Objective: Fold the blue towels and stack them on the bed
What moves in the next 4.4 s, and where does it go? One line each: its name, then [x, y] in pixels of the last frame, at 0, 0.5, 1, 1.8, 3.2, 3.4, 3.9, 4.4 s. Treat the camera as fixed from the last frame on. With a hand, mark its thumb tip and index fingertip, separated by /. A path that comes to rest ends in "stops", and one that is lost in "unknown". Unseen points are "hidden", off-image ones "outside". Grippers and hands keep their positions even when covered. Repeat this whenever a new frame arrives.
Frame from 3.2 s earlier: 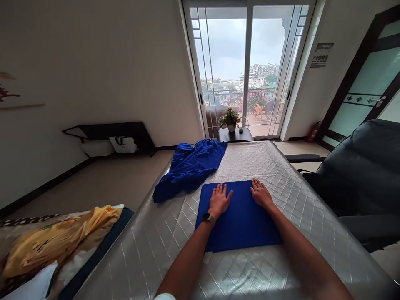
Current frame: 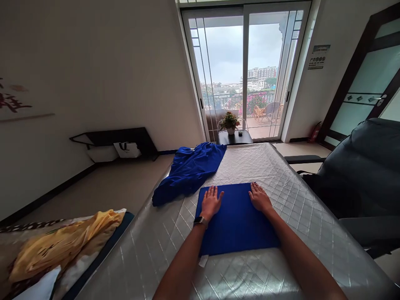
blue towel folded into a square: [237, 218] [237, 218] [237, 218] [237, 218] [231, 218] [230, 215] [240, 226] [266, 247]
left hand: [223, 192]/[217, 187] [212, 193]/[205, 188] [256, 210]/[252, 198] [223, 214]/[220, 200] [204, 259]/[202, 252] [205, 259]/[203, 244] [178, 255]/[184, 243] [189, 216]/[195, 210]
right hand: [250, 192]/[251, 184] [250, 195]/[251, 185] [254, 210]/[255, 198] [254, 217]/[256, 204] [279, 242]/[271, 244] [277, 233]/[269, 231] [308, 253]/[296, 241] [346, 222]/[336, 205]

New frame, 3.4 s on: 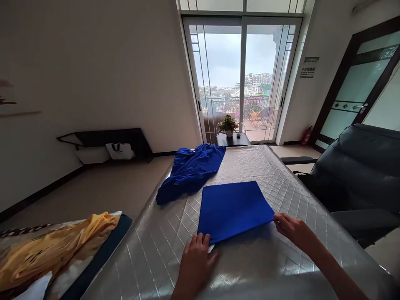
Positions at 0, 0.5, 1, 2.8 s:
blue towel folded into a square: [234, 210] [246, 216] [273, 229] [250, 163]
left hand: [213, 250]/[210, 238] [192, 243]/[197, 233] [208, 203]/[211, 199] [214, 180]/[217, 178]
right hand: [279, 222]/[272, 221] [307, 234]/[297, 225] [337, 205]/[329, 191] [275, 173]/[272, 170]

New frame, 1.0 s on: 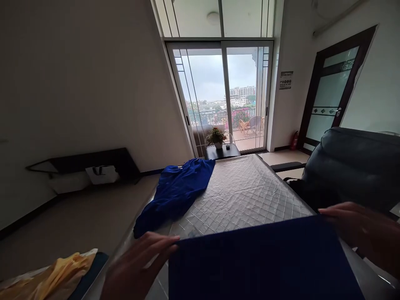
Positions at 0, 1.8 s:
blue towel folded into a square: [259, 262] [241, 176]
left hand: [179, 242]/[184, 234] [201, 201]/[205, 198]
right hand: [324, 223]/[314, 208] [266, 184]/[263, 181]

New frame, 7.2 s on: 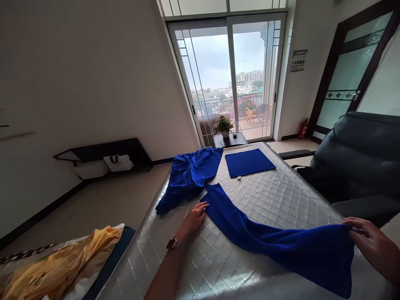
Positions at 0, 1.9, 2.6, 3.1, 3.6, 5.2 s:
long blue towel: [275, 241] [232, 182] [238, 222] [240, 236] [241, 235] [231, 231]
left hand: [204, 213]/[209, 206] [123, 203]/[126, 201] [156, 267]/[155, 266] [156, 252]/[159, 249] [182, 206]/[184, 203] unknown
right hand: [348, 231]/[342, 224] [317, 157]/[320, 156] [319, 221]/[315, 216] [309, 207]/[306, 206] [285, 185]/[286, 186] [286, 185]/[285, 184]

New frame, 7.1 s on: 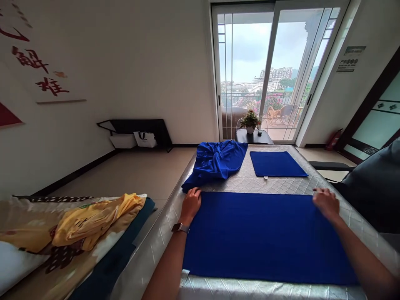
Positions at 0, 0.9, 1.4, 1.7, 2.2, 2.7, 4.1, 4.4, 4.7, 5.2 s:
left hand: [201, 194]/[205, 190] [208, 197]/[206, 189] [207, 197]/[205, 189] [207, 196]/[206, 189] [203, 199]/[202, 191] [210, 199]/[209, 191] [206, 200]/[207, 192] [208, 198]/[206, 190] stops
right hand: [316, 194]/[314, 191] [286, 202]/[284, 194] [310, 201]/[312, 193] [311, 200]/[313, 192] [245, 205]/[244, 195] [241, 202]/[241, 192] [308, 202]/[310, 194] [309, 202]/[312, 195] [314, 202]/[313, 195] [228, 213]/[230, 200]

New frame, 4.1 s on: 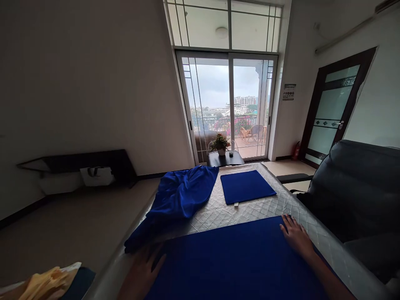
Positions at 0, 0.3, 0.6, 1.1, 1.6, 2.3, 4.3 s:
left hand: [161, 258]/[165, 244] [164, 256]/[163, 242] [165, 257]/[163, 243] [164, 260]/[162, 245] [163, 259]/[163, 244] [163, 262]/[162, 245] [156, 292]/[154, 266]
right hand: [281, 227]/[282, 215] [282, 226]/[284, 216] [286, 226]/[285, 217] [187, 275]/[192, 250] [266, 232]/[266, 219] [281, 225]/[283, 214] [299, 257]/[299, 239]

